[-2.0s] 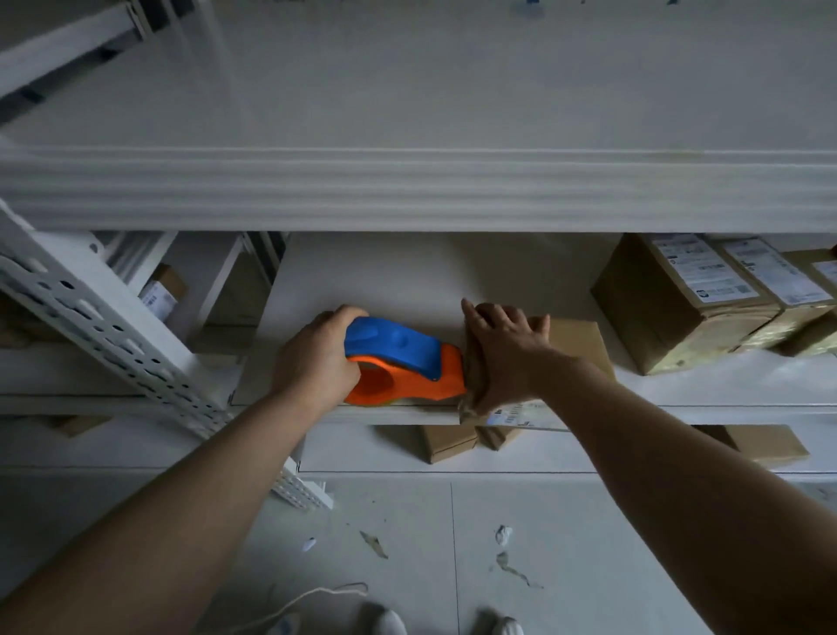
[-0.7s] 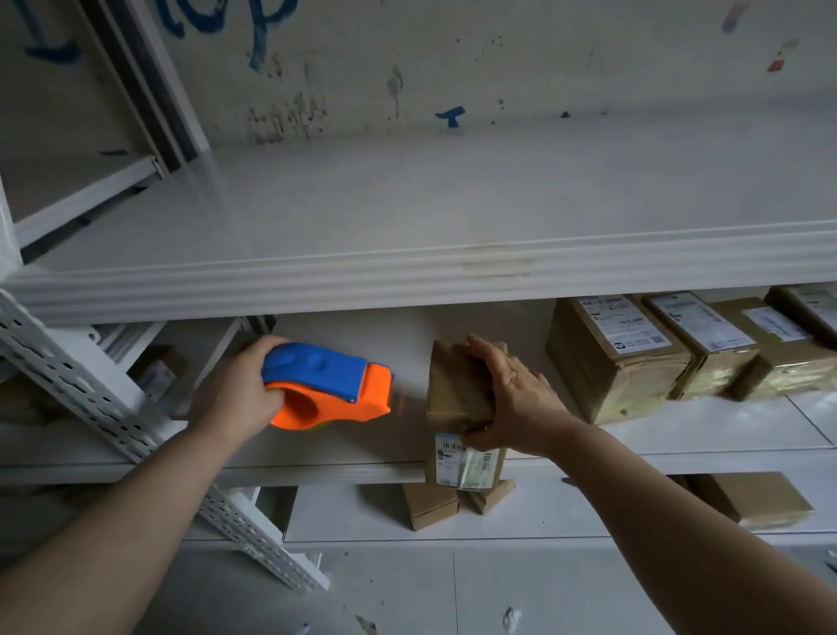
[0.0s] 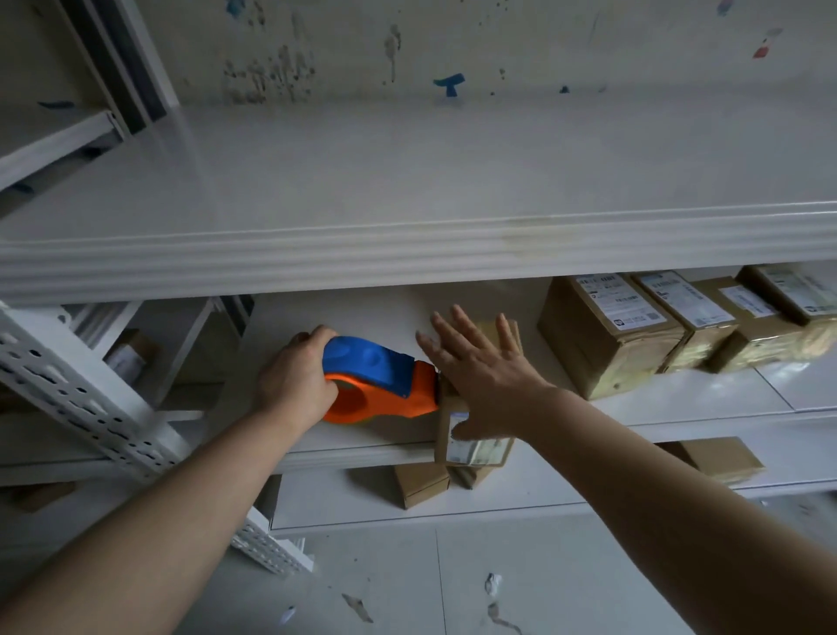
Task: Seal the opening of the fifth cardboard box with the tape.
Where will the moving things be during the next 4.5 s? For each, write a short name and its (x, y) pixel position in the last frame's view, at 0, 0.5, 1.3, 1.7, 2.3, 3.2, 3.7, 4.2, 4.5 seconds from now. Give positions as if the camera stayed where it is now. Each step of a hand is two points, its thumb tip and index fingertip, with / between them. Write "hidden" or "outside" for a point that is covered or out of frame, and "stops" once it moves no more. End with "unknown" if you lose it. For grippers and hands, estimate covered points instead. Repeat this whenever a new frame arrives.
blue and orange tape dispenser: (374, 381) (408, 366) (437, 368) (339, 370) (350, 382) (346, 403) (419, 347) (366, 356) (388, 370)
small cardboard box with white label: (477, 395) (495, 398) (472, 405) (466, 391) (473, 389) (474, 381) (477, 395) (497, 380) (503, 381)
left hand: (324, 379)/(337, 337) (354, 367)/(368, 321) (380, 360)/(402, 297) (295, 373)/(309, 319) (303, 384)/(317, 345) (300, 415)/(311, 373) (360, 356)/(384, 294) (315, 363)/(334, 313) (340, 378)/(356, 331)
right hand: (449, 429)/(422, 326) (472, 410)/(469, 322) (489, 422)/(499, 340) (488, 421)/(496, 339) (432, 446)/(433, 359) (424, 432)/(415, 328) (468, 407)/(490, 283) (498, 407)/(514, 301) (493, 409)/(495, 299)

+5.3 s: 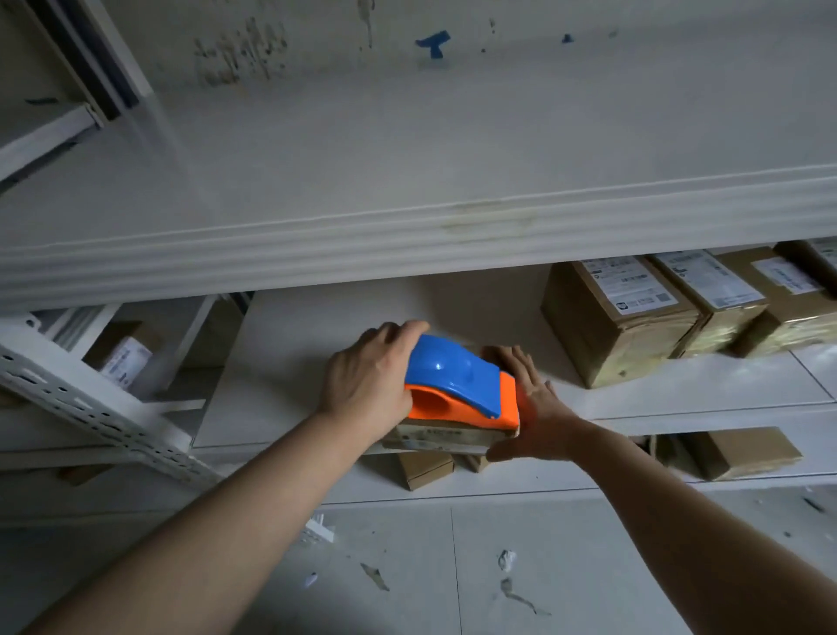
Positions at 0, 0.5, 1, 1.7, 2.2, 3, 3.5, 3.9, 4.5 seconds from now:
blue and orange tape dispenser: (451, 385) (329, 365) (314, 384) (336, 414) (298, 403) (315, 409) (349, 361) (338, 374) (334, 390)
small cardboard box with white label: (445, 422) (451, 396) (442, 396) (470, 386) (490, 383) (502, 388) (499, 386) (496, 385) (475, 389)
left hand: (403, 373)/(422, 315) (287, 373)/(295, 312) (269, 393)/(279, 350) (304, 432)/(331, 369) (254, 406)/(302, 350) (314, 393)/(312, 370) (324, 388)/(309, 327) (332, 414)/(332, 356) (438, 366)/(416, 348)
right hand: (481, 455)/(496, 342) (485, 436)/(497, 344) (471, 435)/(479, 338) (390, 436)/(391, 347) (414, 428)/(416, 340) (417, 421)/(418, 346) (428, 420)/(424, 346) (428, 425)/(422, 348) (483, 371)/(508, 313)

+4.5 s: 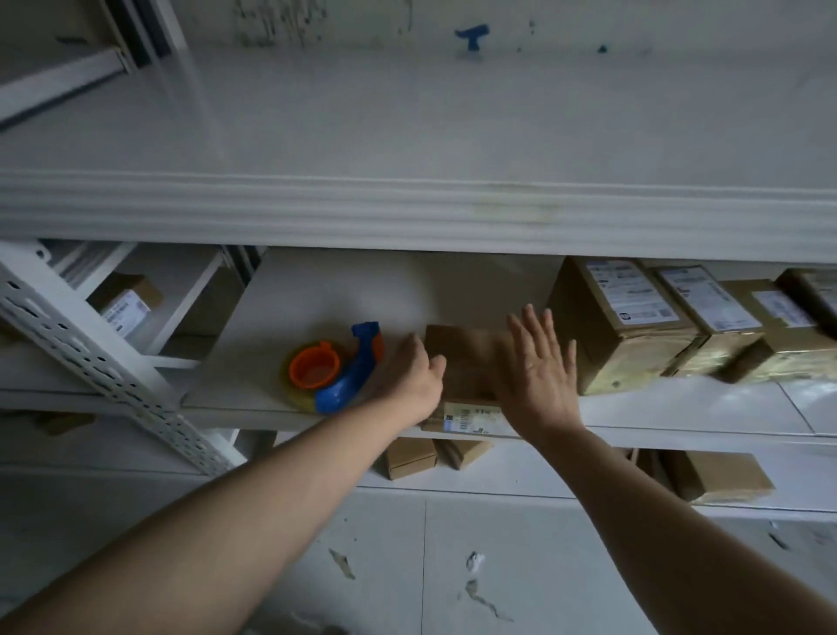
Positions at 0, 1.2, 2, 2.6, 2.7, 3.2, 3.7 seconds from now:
small cardboard box with white label: (473, 377) (458, 369) (455, 374) (469, 361) (477, 350) (478, 323) (479, 319)
left hand: (440, 351)/(419, 331) (411, 325)/(390, 303) (411, 338)/(395, 351) (482, 419)/(442, 315) (471, 398)/(451, 308) (452, 333)/(458, 282) (327, 401)/(315, 376)
right hand: (483, 360)/(514, 307) (508, 338)/(510, 342) (505, 346)/(510, 340) (498, 383)/(507, 363) (498, 373)/(505, 345) (507, 334)/(500, 317) (488, 339)/(457, 326)

